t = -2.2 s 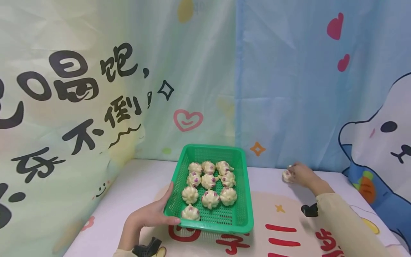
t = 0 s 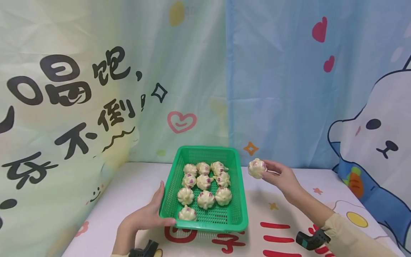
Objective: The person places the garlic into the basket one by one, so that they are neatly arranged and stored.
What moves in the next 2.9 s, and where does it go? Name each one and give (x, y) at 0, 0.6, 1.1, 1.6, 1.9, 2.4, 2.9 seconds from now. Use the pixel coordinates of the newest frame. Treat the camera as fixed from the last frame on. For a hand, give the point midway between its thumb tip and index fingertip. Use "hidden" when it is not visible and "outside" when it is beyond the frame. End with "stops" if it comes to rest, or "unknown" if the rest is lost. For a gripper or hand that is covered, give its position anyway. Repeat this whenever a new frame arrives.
white garlic bulb with purple marks: (257, 168) (225, 186) (215, 204) (213, 209) (210, 211) stops
right hand: (265, 165) (234, 182) (222, 197) (219, 202) (216, 204) (214, 205) (213, 208)

